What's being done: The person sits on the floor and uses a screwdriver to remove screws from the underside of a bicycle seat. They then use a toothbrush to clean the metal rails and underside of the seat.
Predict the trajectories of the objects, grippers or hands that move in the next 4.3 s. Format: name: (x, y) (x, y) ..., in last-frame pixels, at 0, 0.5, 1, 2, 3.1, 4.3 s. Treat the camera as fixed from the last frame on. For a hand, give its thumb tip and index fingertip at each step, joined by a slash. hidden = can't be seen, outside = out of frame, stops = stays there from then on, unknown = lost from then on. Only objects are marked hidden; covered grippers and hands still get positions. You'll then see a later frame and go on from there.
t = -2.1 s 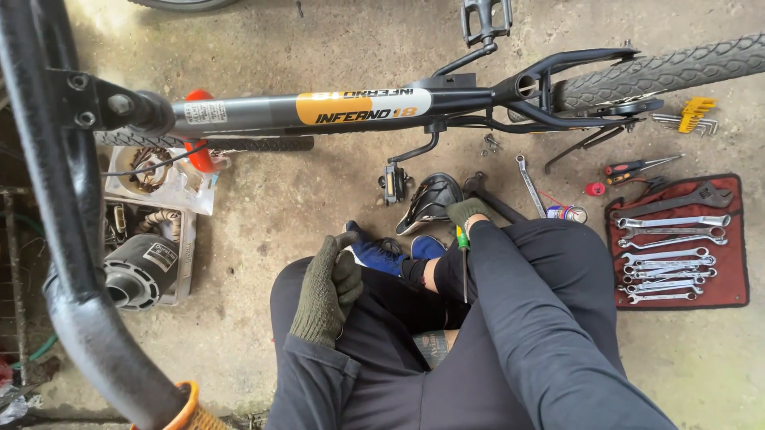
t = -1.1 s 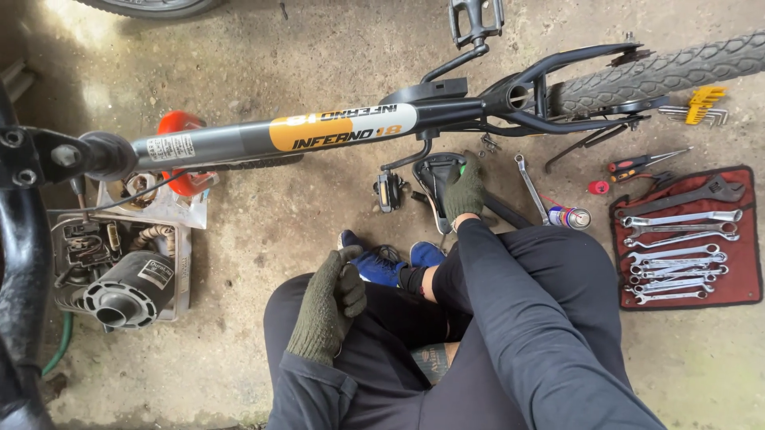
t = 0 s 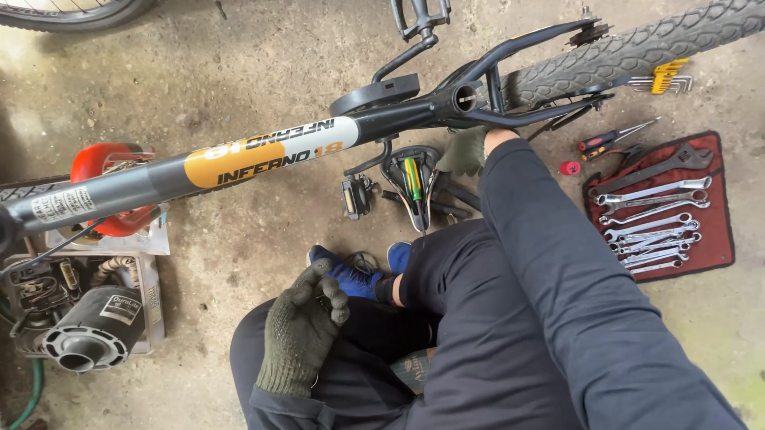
worn toothbrush: hidden hidden (459, 243) hidden (422, 323) (413, 311)
small metal screws: (324, 305) (367, 293) (416, 280) (434, 282) hidden hidden
left hand: (307, 288)/(325, 267) (327, 289)/(328, 254) (381, 256)/(418, 244) (426, 266)/(439, 229) (386, 299)/(405, 292) (380, 287)/(382, 262)
right hand: (444, 157)/(450, 161) (453, 219)/(454, 218) (503, 265)/(506, 254) (462, 249)/(469, 248) (438, 359)/(431, 314) (436, 346)/(420, 304)

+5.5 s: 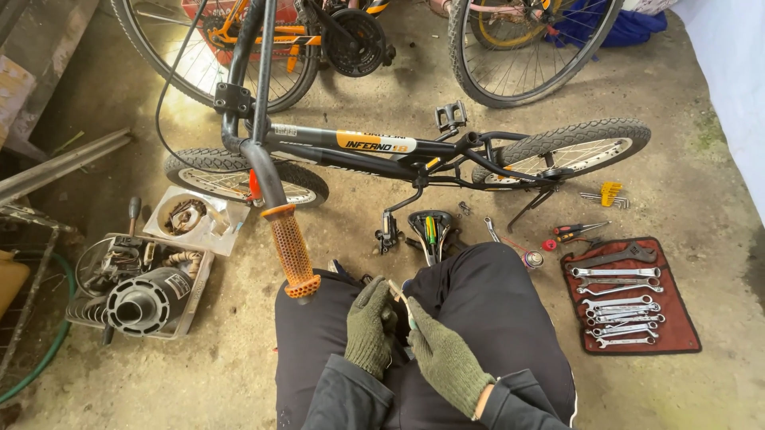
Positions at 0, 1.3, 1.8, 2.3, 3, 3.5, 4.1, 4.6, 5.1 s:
worn toothbrush: (405, 302) (406, 292) (420, 284) (415, 284) (424, 281) (418, 280) (412, 286) stops
left hand: (381, 286)/(383, 277) (386, 283)/(390, 275) (393, 285)/(398, 273) (403, 296)/(416, 289) (413, 295)/(427, 292) (392, 283)/(399, 288) (387, 283)/(392, 284) (375, 288)/(398, 285) (375, 284)/(394, 284)
right hand: (414, 339)/(410, 302) (416, 331)/(411, 295) (411, 310)/(416, 281) (414, 301)/(417, 285) (419, 297)/(424, 286) (421, 301)/(420, 277) (423, 304)/(416, 284) stops

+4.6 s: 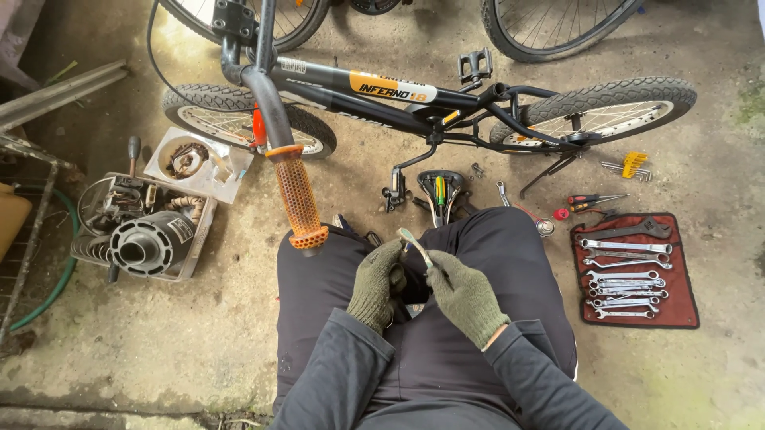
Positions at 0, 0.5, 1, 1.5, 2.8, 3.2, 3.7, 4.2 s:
left hand: (380, 251)/(404, 249) (379, 247)/(399, 249) (382, 247)/(396, 251) (392, 244)/(399, 243) (376, 249)/(398, 245) (386, 244)/(395, 247) (393, 245)/(404, 252) (387, 244)/(400, 248)
right hand: (431, 270)/(427, 254) (431, 270)/(426, 253) (430, 267)/(427, 250) (435, 266)/(430, 250) (423, 275)/(417, 263) (422, 274)/(418, 262) (424, 280)/(417, 263) (423, 285)/(416, 269)

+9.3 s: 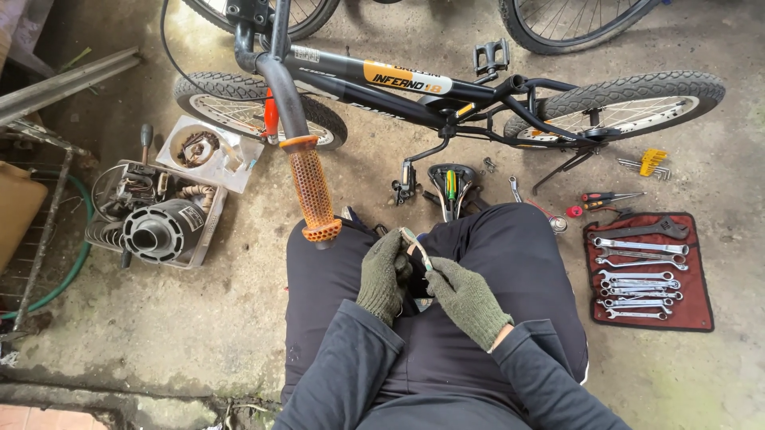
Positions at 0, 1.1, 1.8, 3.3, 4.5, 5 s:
left hand: (387, 236)/(407, 237) (401, 232)/(407, 242) (407, 235)/(412, 243) (406, 238)/(409, 240) (403, 237)/(414, 246) (417, 246)/(418, 247)
right hand: (427, 273)/(428, 261) (433, 267)/(428, 260) (432, 269)/(430, 257) (431, 269)/(431, 259) (440, 270)/(438, 254) (444, 266)/(442, 249)

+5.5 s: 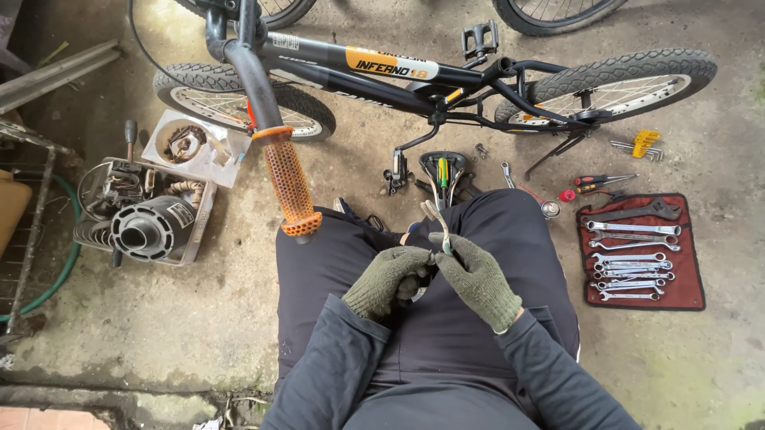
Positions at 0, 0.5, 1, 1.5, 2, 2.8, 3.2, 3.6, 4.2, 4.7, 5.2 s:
worn toothbrush: (442, 225) (443, 234) (484, 238) (495, 248) (461, 290) (445, 260) (448, 251) (463, 245) (454, 278) (444, 283) (437, 264)
small metal screw: hidden (428, 274) (448, 267) (455, 263) (442, 255) (420, 239) (419, 243) (410, 247) hidden hidden hidden
left hand: (420, 256)/(419, 270) (424, 265)/(426, 278) (374, 235)/(415, 233) (446, 283)/(447, 257) (441, 275)/(455, 265) (420, 249)/(434, 248) (417, 249)/(429, 265) (415, 262)/(427, 256) (439, 298)/(444, 296) (439, 290)/(447, 278) (413, 249)/(428, 253)
right hand: (433, 252)/(434, 234) (435, 269)/(433, 263) (456, 275)/(453, 263) (460, 276)/(465, 263) (442, 288)/(452, 273) (445, 300)/(434, 284) (459, 290)/(447, 269) (479, 278)/(472, 258) (459, 303)/(448, 275) (453, 293)/(446, 268) (452, 302)/(445, 284)

